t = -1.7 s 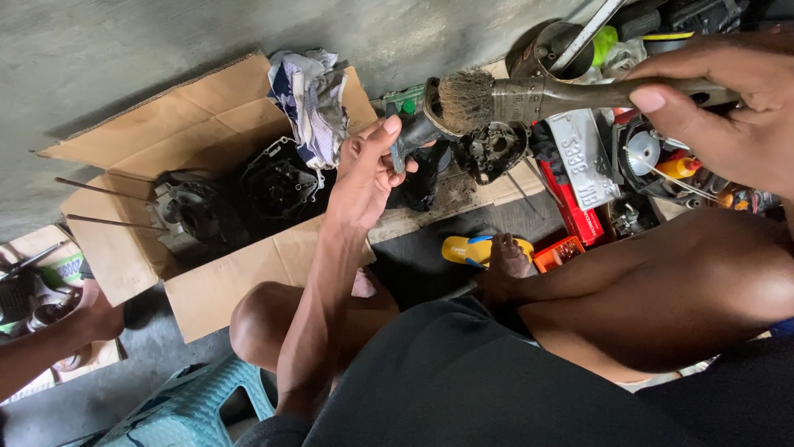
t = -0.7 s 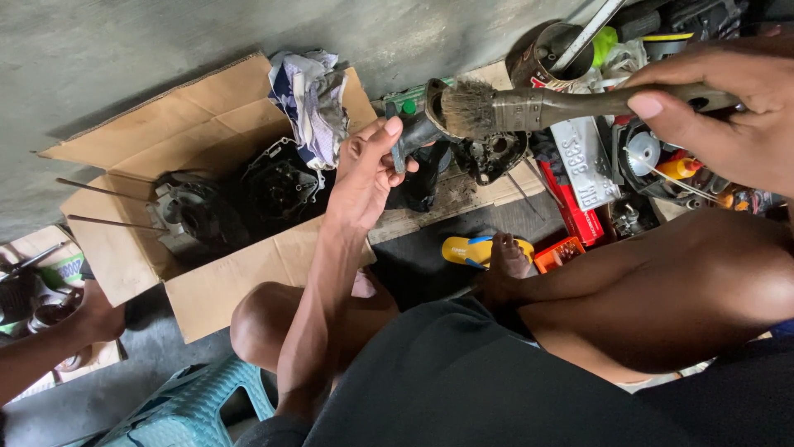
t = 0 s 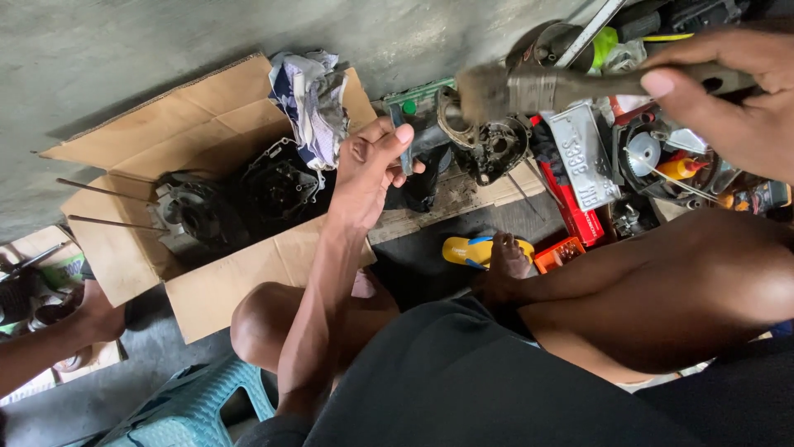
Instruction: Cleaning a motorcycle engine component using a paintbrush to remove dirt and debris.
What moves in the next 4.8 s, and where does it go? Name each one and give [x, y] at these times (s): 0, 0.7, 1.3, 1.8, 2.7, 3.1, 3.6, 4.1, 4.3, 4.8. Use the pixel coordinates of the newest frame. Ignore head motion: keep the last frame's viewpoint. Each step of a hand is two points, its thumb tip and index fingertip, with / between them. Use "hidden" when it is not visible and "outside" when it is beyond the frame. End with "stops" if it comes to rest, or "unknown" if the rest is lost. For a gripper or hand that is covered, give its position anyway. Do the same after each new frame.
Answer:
dirty flat paintbrush: [598, 86] [594, 84] [600, 74] [620, 4] [632, 10] [604, 53] [569, 81] [562, 93] [561, 94] [563, 41]
flanged metal intake pipe: [433, 134] [438, 134] [438, 135] [428, 123] [423, 122] [422, 119] [424, 123] [422, 125] [421, 125] [405, 102]
left hand: [407, 135]/[403, 142] [415, 141]/[414, 134] [418, 142]/[412, 140] [410, 134]/[405, 126] [407, 132]/[405, 127] [404, 129]/[400, 127] [404, 133]/[405, 132] [400, 137]/[403, 132] [404, 141]/[409, 118] [409, 140]/[389, 104]
right hand: [650, 85]/[648, 64] [642, 88]/[641, 65] [643, 70]/[647, 47] [685, 4]/outside [668, 1]/[657, 30] [665, 46]/[651, 19] [612, 80]/[602, 53] [613, 94]/[597, 70] [609, 89]/[593, 70] [619, 23]/[589, 27]

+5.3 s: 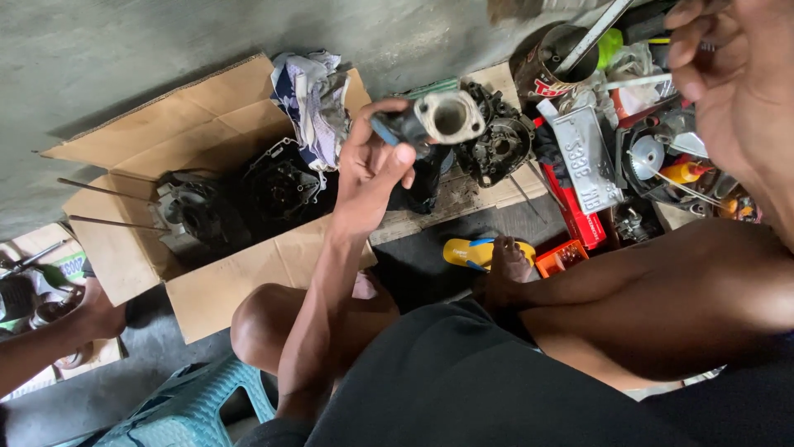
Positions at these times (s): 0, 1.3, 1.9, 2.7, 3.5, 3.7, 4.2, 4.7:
dirty flat paintbrush: [564, 4] [581, 67] [564, 98] [584, 104] [598, 102] [600, 117] [593, 111] [601, 122]
flanged metal intake pipe: [424, 123] [418, 113] [420, 116] [436, 130] [444, 144] stops
left hand: [415, 153]/[403, 103] [401, 127]/[397, 134] [410, 134]/[404, 132] [423, 142]/[418, 127] [419, 139]/[414, 156] [417, 138]/[391, 168] [413, 138]/[424, 147] [414, 141]/[416, 159]
right hand: outside/[700, 4] [609, 86]/[605, 35] [595, 122]/[584, 83] [616, 112]/[602, 86] [630, 117]/[618, 84] [632, 128]/[618, 98] [628, 125]/[615, 95] [635, 134]/[621, 107]

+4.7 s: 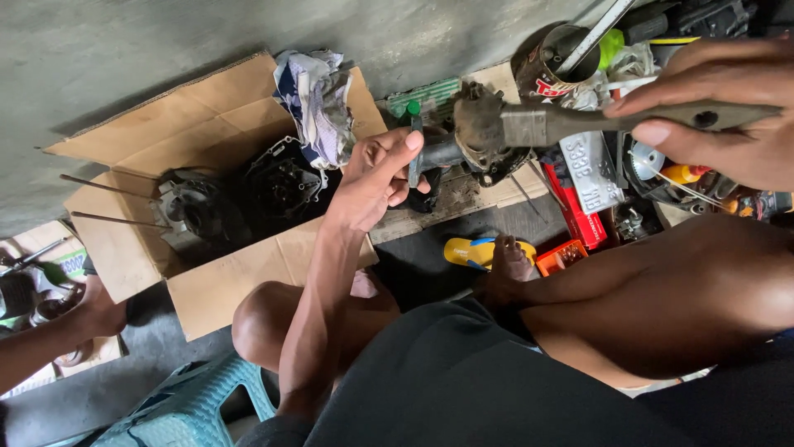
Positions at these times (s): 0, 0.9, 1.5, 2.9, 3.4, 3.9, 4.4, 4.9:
dirty flat paintbrush: [603, 122] [596, 135] [597, 124] [633, 56] [589, 85] [567, 118] [562, 107] [565, 96]
flanged metal intake pipe: [444, 149] [438, 155] [437, 151] [433, 156] [416, 111] [421, 120] stops
left hand: [415, 140]/[416, 158] [415, 146]/[415, 160] [413, 145]/[416, 153] [411, 173]/[420, 115] [396, 124]/[397, 89] [404, 129]/[403, 94] [411, 128]/[408, 96] [407, 128]/[412, 117]
right hand: [637, 133]/[624, 107] [637, 146]/[618, 121] [640, 137]/[620, 111] [656, 104]/[654, 42] [630, 128]/[607, 94] [609, 143]/[576, 115] [587, 133]/[571, 86] [603, 115]/[590, 71]

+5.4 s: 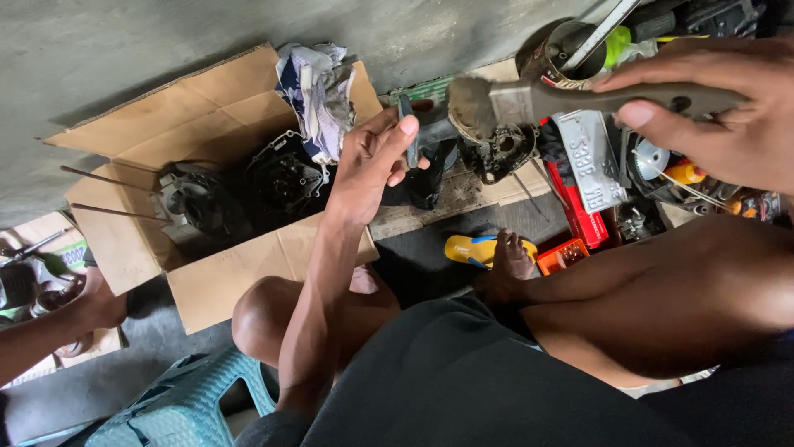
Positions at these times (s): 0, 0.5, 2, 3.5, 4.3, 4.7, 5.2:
dirty flat paintbrush: [588, 101] [604, 89] [592, 109] [618, 51] [598, 76] [595, 74] [605, 70]
left hand: [412, 125]/[422, 124] [416, 131]/[425, 113] [409, 128]/[421, 111] [426, 135]/[430, 101] [428, 137]/[423, 109] [408, 120]/[407, 117] [402, 116]/[401, 125]
right hand: [626, 114]/[610, 79] [648, 99]/[631, 68] [637, 122]/[623, 85] [666, 51]/[650, 26] [639, 68]/[621, 47] [647, 59]/[619, 46] [655, 55]/[630, 42]

